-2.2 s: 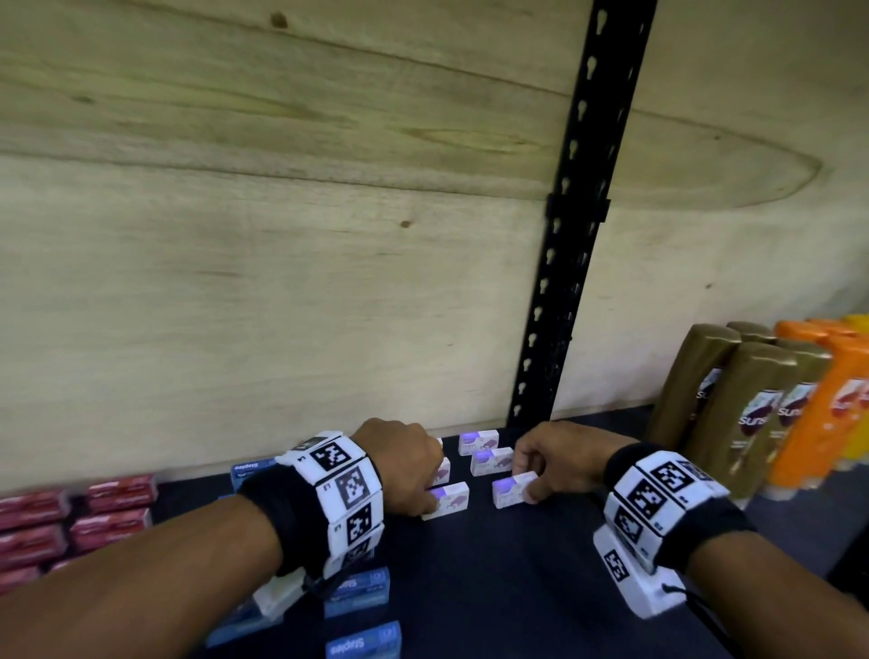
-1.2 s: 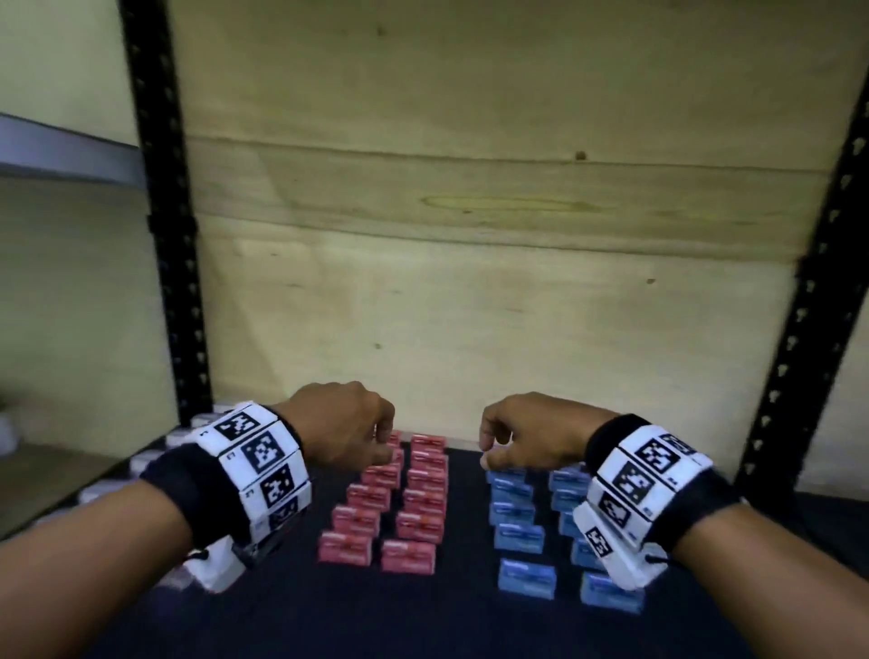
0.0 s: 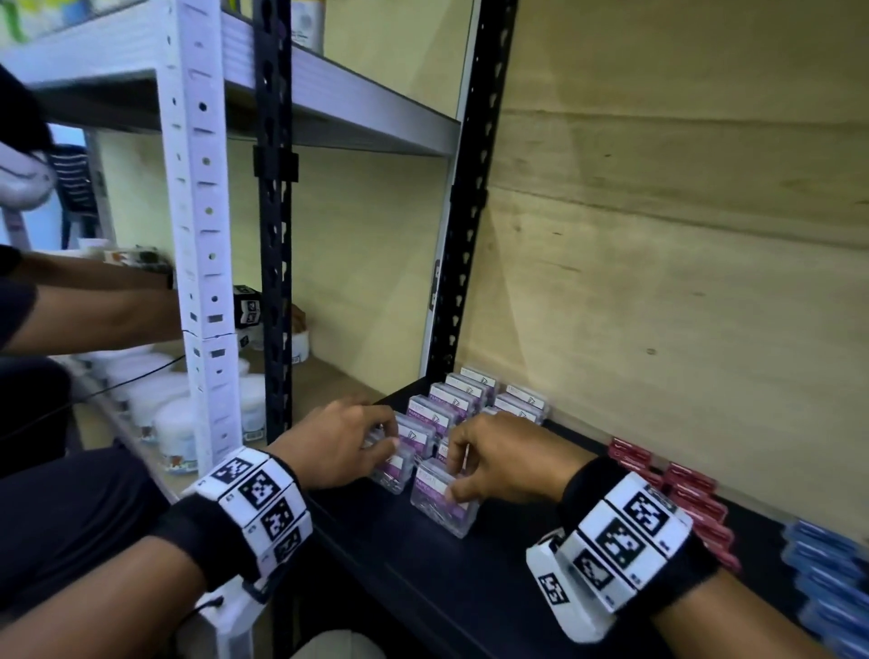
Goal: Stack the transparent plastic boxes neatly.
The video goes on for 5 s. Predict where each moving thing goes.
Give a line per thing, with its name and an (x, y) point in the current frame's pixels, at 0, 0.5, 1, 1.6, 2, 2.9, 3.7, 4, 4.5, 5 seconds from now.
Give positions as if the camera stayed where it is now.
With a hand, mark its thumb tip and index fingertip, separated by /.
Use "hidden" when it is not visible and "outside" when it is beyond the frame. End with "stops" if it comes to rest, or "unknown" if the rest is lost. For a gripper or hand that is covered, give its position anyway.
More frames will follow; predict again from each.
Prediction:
transparent paper clip box: (392, 469) (406, 487) (419, 507) (419, 512) (413, 502) stops
transparent paper clip box: (444, 497) (459, 522) (472, 538) (474, 543) stops
transparent paper clip box: (413, 435) (413, 435) (413, 435) (413, 435) (411, 443) (434, 471) (439, 481) (441, 481) (437, 479) (432, 478)
transparent paper clip box: (448, 450) (448, 450) (448, 450) (448, 450) (462, 470) (485, 495) (494, 511) stops
left hand: (403, 442)/(397, 440) (423, 461)/(409, 463) (443, 483)/(427, 485) (444, 486)/(431, 481) (421, 419)/(418, 411) (452, 454)/(449, 456) (458, 465)/(453, 466) (458, 465)/(455, 468) (457, 454)/(452, 460) (441, 402)/(445, 400)
right hand: (440, 499)/(446, 476) (458, 521)/(465, 495) (474, 540)/(481, 511) (477, 543)/(481, 517) (472, 465)/(470, 444) (494, 504)/(487, 483) (504, 520)/(492, 500) (503, 519)/(489, 493) (499, 509)/(495, 489) (486, 442)/(483, 424)

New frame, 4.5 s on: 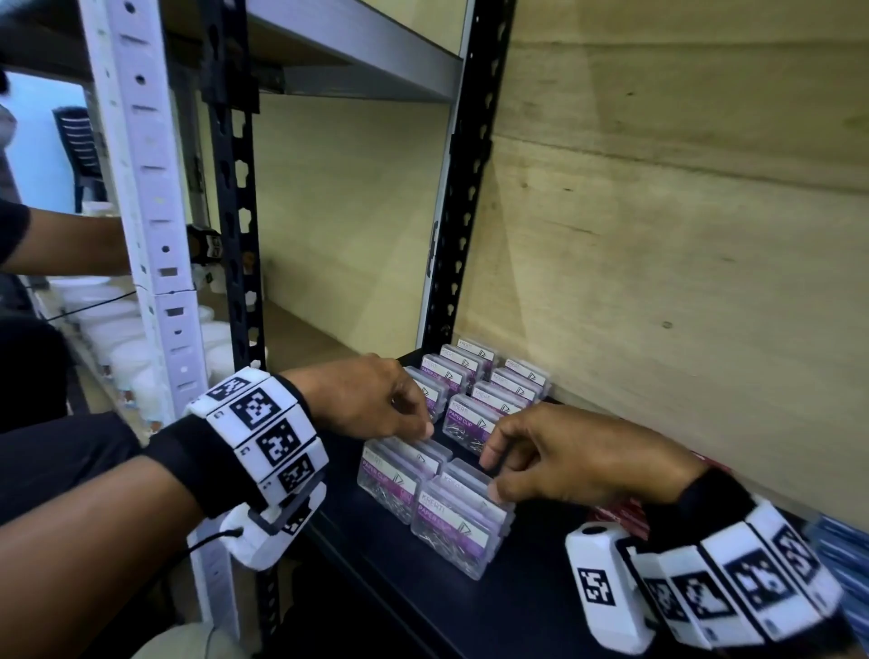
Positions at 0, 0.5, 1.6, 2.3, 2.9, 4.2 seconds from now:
transparent paper clip box: (429, 391) (420, 395) (436, 441) (436, 445) (431, 439) (431, 439)
transparent paper clip box: (471, 423) (469, 420) (492, 471) stops
transparent paper clip box: (445, 371) (445, 371) (445, 371) (445, 371) (444, 376) (454, 423)
transparent paper clip box: (497, 398) (497, 398) (497, 398) (497, 398) (490, 400) (506, 447)
left hand: (439, 430)/(435, 436) (429, 374)/(435, 372) (450, 427)/(446, 428) (435, 444)/(448, 436) (442, 374)/(445, 370) (464, 410)/(473, 410)
right hand: (480, 492)/(478, 471) (475, 418)/(473, 399) (496, 477)/(487, 454) (496, 480)/(487, 462) (504, 396)/(505, 388) (508, 450)/(504, 432)

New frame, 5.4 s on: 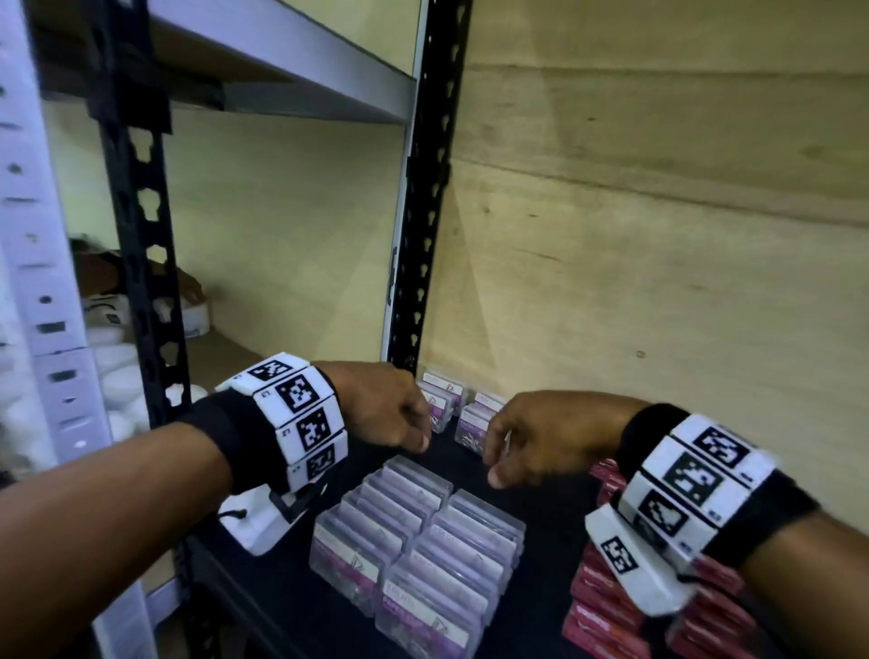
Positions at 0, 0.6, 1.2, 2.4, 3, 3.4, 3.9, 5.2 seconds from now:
transparent paper clip box: (434, 406) (427, 406) (435, 439) (437, 474) (430, 465) stops
transparent paper clip box: (474, 427) (481, 433) (487, 465) (498, 504) stops
transparent paper clip box: (444, 386) (444, 386) (444, 386) (444, 386) (450, 393) (450, 391) (451, 406) (448, 463)
transparent paper clip box: (489, 402) (489, 402) (489, 402) (489, 402) (495, 413) (495, 416) (493, 429) (505, 483)
left hand: (432, 442)/(432, 440) (428, 398)/(439, 384) (443, 432)/(452, 421) (437, 473)/(448, 464) (450, 392)/(450, 387) (452, 391)/(466, 376) (455, 397)/(472, 393) (462, 451)/(473, 459)
right hand: (485, 481)/(489, 469) (492, 429)/(488, 414) (496, 463)/(493, 444) (514, 515)/(496, 495) (511, 415)/(510, 401) (509, 413)/(496, 393) (509, 430)/(494, 410) (530, 503)/(499, 477)

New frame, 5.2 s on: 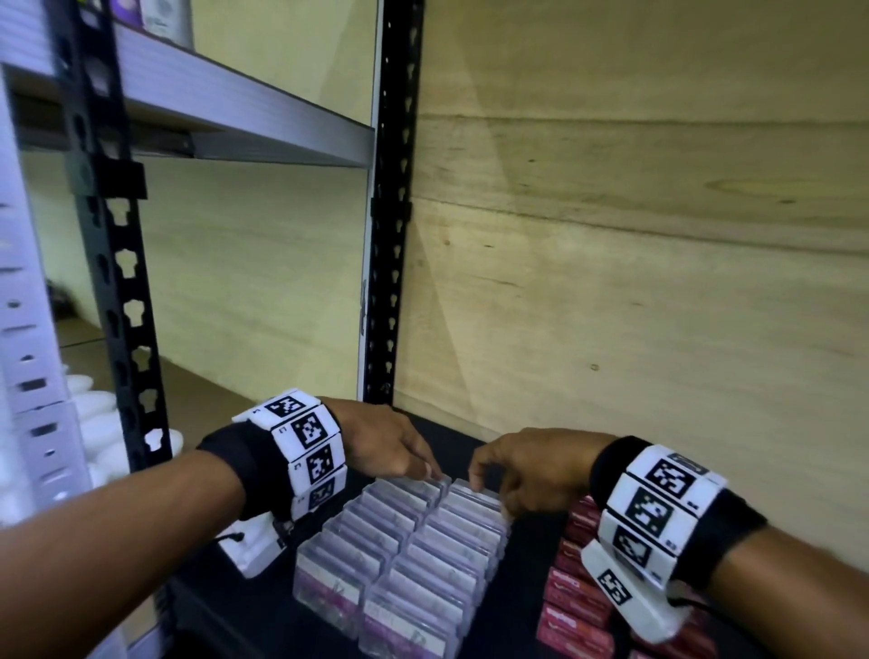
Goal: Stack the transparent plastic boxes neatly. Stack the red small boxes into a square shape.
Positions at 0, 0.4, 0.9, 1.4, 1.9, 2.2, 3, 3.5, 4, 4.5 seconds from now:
small red staples box: hidden hidden (580, 650) outside outside outside outside outside stops
left hand: (435, 471)/(447, 478) (451, 476)/(455, 466) (578, 616)/(571, 574) (560, 626)/(561, 608) outside outside outside outside outside/(606, 652) (572, 559)/(596, 547)
right hand: (501, 515)/(472, 493) (504, 506)/(475, 486) (675, 646)/(664, 613) outside outside outside outside outside outside (682, 630)/(683, 605)

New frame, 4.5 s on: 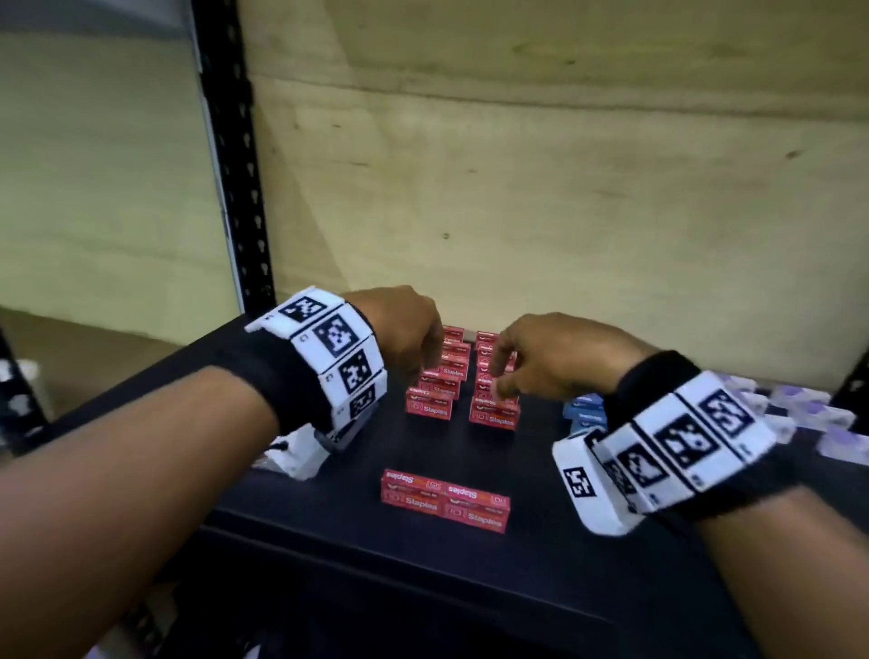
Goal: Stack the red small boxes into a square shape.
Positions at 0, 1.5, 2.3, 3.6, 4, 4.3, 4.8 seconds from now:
small red staples box: (429, 404) (398, 462) (404, 471) (417, 472) stops
small red staples box: (494, 413) (498, 479) (499, 485) (481, 488) stops
small red staples box: (439, 386) (439, 386) (439, 386) (439, 386) (440, 386) (441, 386) (440, 416)
small red staples box: (486, 391) (486, 391) (486, 391) (486, 391) (496, 393) (495, 394) (491, 428)
left hand: (416, 368)/(437, 360) (377, 462)/(396, 456) (390, 512)/(424, 474) (427, 374)/(434, 362) (418, 367)/(427, 362) (439, 354)/(444, 340) (429, 399)/(435, 390)
right hand: (486, 390)/(492, 379) (520, 497)/(523, 474) (494, 552)/(492, 498) (505, 385)/(514, 374) (514, 392)/(516, 388) (509, 398)/(510, 385) (504, 434)/(512, 421)

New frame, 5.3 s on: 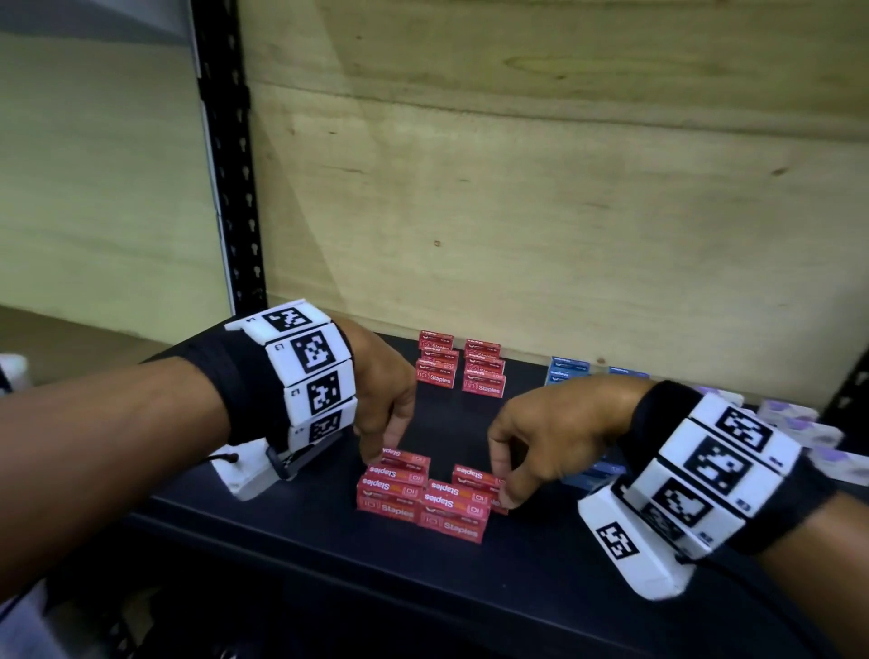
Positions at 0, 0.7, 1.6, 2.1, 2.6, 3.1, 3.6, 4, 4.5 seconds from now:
small red staples box: (479, 484) (470, 485) (462, 482) stops
small red staples box: (434, 374) (434, 374) (434, 374) (434, 374) (434, 374) (436, 377) (424, 385) (395, 445) (391, 456)
small red staples box: (483, 385) (483, 385) (483, 385) (483, 385) (483, 385) (483, 386) (485, 394) (477, 462) (482, 480)
left hand: (376, 460)/(387, 451) (379, 456)/(401, 464) (364, 524)/(391, 473) (368, 516)/(390, 478) (422, 379)/(422, 356) (417, 354)/(423, 348) (412, 360)/(415, 354) (374, 432)/(382, 429) (365, 448)/(392, 447)
right hand: (498, 506)/(500, 491) (497, 509)/(466, 491) (468, 547)/(471, 493) (463, 544)/(466, 501) (489, 388)/(503, 382) (500, 376)/(503, 366) (498, 386)/(495, 381) (488, 460)/(485, 460) (505, 488)/(482, 475)

